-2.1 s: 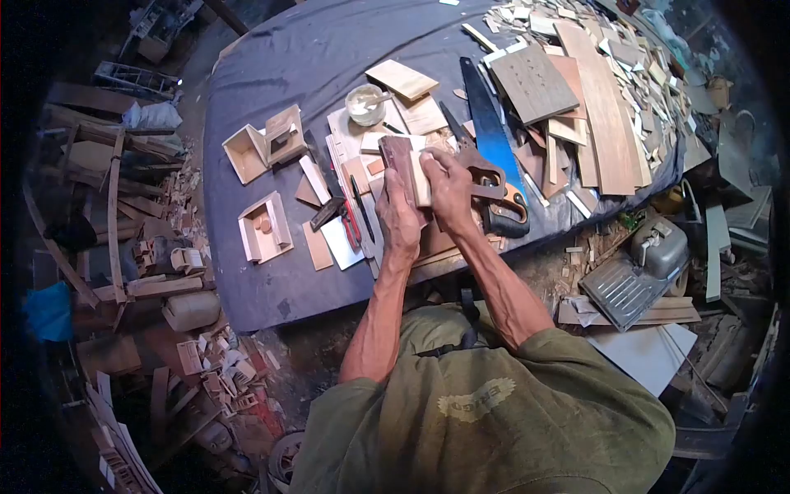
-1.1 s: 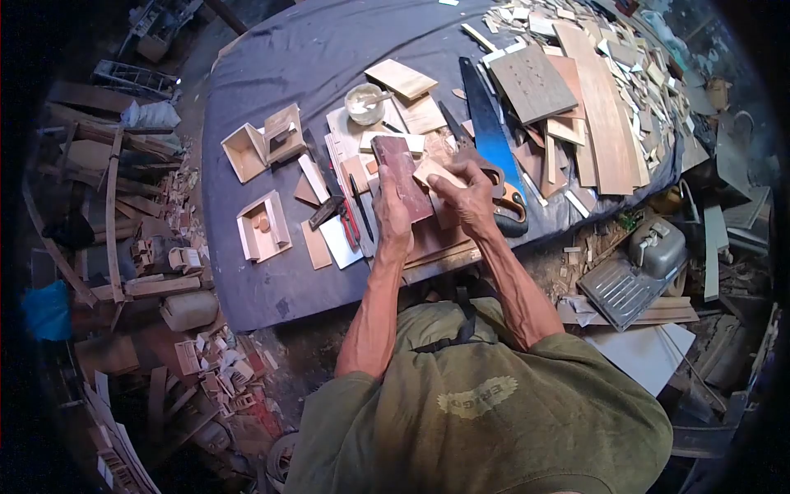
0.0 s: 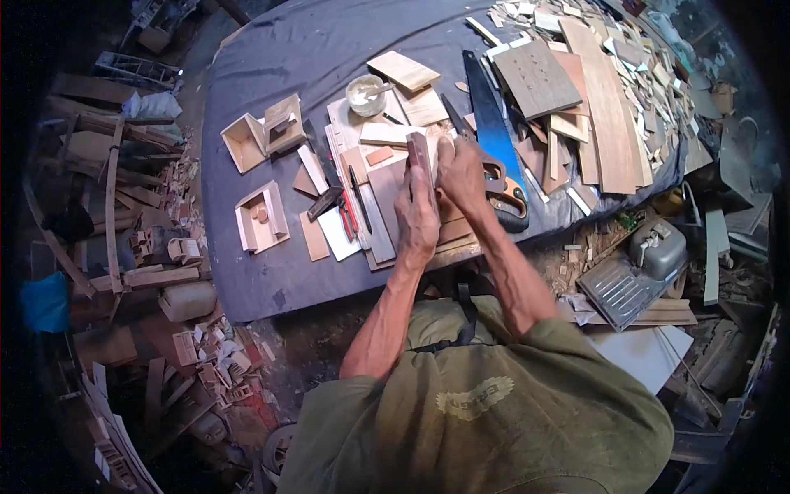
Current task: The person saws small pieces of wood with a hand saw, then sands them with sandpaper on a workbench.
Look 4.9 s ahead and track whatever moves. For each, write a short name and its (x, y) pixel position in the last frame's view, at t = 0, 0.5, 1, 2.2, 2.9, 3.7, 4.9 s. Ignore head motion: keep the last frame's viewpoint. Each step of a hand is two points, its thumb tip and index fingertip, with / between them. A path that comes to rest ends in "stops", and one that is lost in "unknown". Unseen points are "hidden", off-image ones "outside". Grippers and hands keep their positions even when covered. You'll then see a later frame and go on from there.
sanding block with reddish sandpaper: (420, 173) (412, 173) (383, 166) (331, 183) (402, 211) stops
small pale rectangular wood piece: (442, 158) (430, 169) (456, 139) (403, 178) (377, 157) (360, 141) (349, 141)
wider tan rectangular wood piece: (449, 210) (449, 210) (449, 210) hidden (443, 200) (467, 196) (453, 200)
left hand: (409, 168)/(417, 152) (395, 163)/(412, 152) (369, 160)/(384, 153) (325, 175)/(334, 162) (424, 215)/(378, 195) (380, 155)/(342, 137) (361, 157)/(331, 140)
right hand: (443, 140)/(446, 152) (436, 152)/(439, 155) (458, 127)/(448, 142) (409, 161)/(416, 172) (443, 210)/(459, 182) (454, 208)/(475, 170) (453, 199)/(460, 183)

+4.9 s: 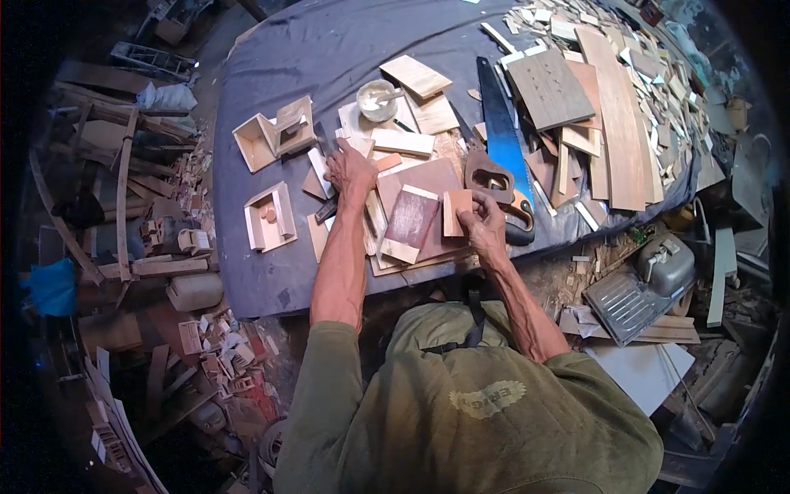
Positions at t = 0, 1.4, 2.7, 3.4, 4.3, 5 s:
small pale rectangular wood piece: (358, 147) (419, 177) (411, 155) (482, 175) (466, 181) (460, 188)
wider tan rectangular wood piece: (458, 212) (452, 194) (473, 189) (475, 166) (467, 167) (459, 200)
left hand: (369, 164)/(341, 145) (408, 164)/(412, 164) (418, 159)/(414, 151) (464, 194)/(462, 183) (448, 187)/(450, 166) (438, 189)/(436, 175)
right hand: (459, 210)/(466, 195) (465, 209)/(458, 201) (474, 195)/(489, 169) (485, 184)/(497, 164) (484, 191)/(491, 171) (477, 205)/(479, 175)

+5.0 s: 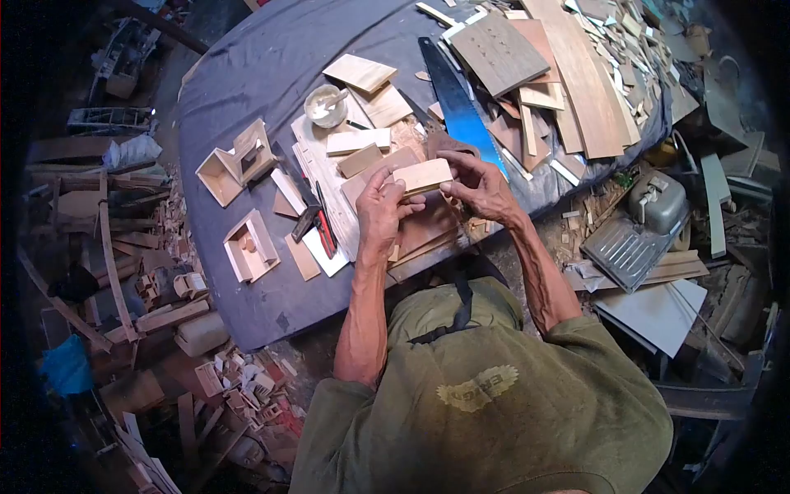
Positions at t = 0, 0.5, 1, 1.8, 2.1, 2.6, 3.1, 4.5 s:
sanding block with reddish sandpaper: (375, 222) (375, 222) (375, 222) (375, 222) (375, 222) (372, 232) (370, 241) (378, 228)
small pale rectangular wood piece: (422, 175) (424, 177) (439, 177) (424, 194) (419, 197) (404, 202) (313, 251) (307, 269)
wider tan rectangular wood piece: (423, 188) (427, 191) (431, 190) (437, 188) (433, 191) (411, 195) (318, 242) (311, 260)
black pencil: hidden hidden hidden hidden hidden hidden (316, 212) (330, 191)
left hand: (400, 182)/(396, 167) (407, 187)/(399, 166) (432, 197)/(398, 154) (436, 220)/(400, 162) (432, 223)/(386, 167) (392, 210)/(391, 194) (307, 257)/(305, 246) (302, 273)/(302, 262)
right hand: (443, 188)/(439, 157) (447, 188)/(446, 157) (448, 193)/(446, 190) (429, 212)/(435, 206) (426, 216)/(433, 209) (415, 222)/(416, 211) (346, 212)/(366, 206) (337, 211)/(344, 201)

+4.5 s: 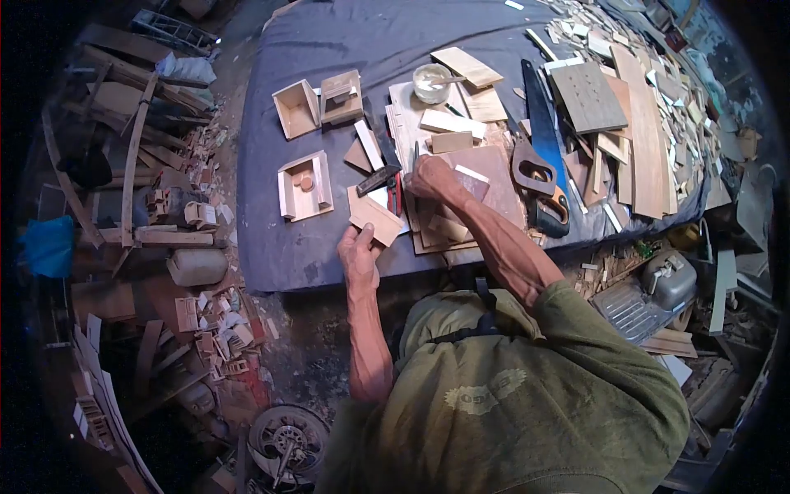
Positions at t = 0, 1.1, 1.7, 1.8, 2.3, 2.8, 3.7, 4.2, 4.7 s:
small pale rectangular wood piece: (374, 221) (443, 193) (454, 183) (455, 185) (438, 189) (418, 165) (391, 147) (399, 113) (413, 121)
wider tan rectangular wood piece: (380, 214) (448, 190) (459, 181) (460, 183) (444, 187) (427, 166) stops
black pencil: (416, 158) (496, 193) (519, 191) (517, 190) (502, 167) (452, 179) (451, 160) hidden hidden
left hand: (368, 223)/(370, 214) (435, 192)/(437, 180) (446, 183)/(450, 173) (446, 185)/(451, 175) (429, 188)/(432, 182) (418, 160)/(419, 147) (407, 153)/(387, 144) (408, 120)/(382, 113) (405, 132)/(393, 127)
right hand: (412, 180)/(420, 174) (477, 189)/(475, 181) (496, 190)/(498, 192) (493, 192)/(496, 193) (485, 164)/(481, 152) (440, 172)/(436, 157) (445, 163)/(434, 143) (441, 132)/(435, 110) (465, 141)/(463, 127)

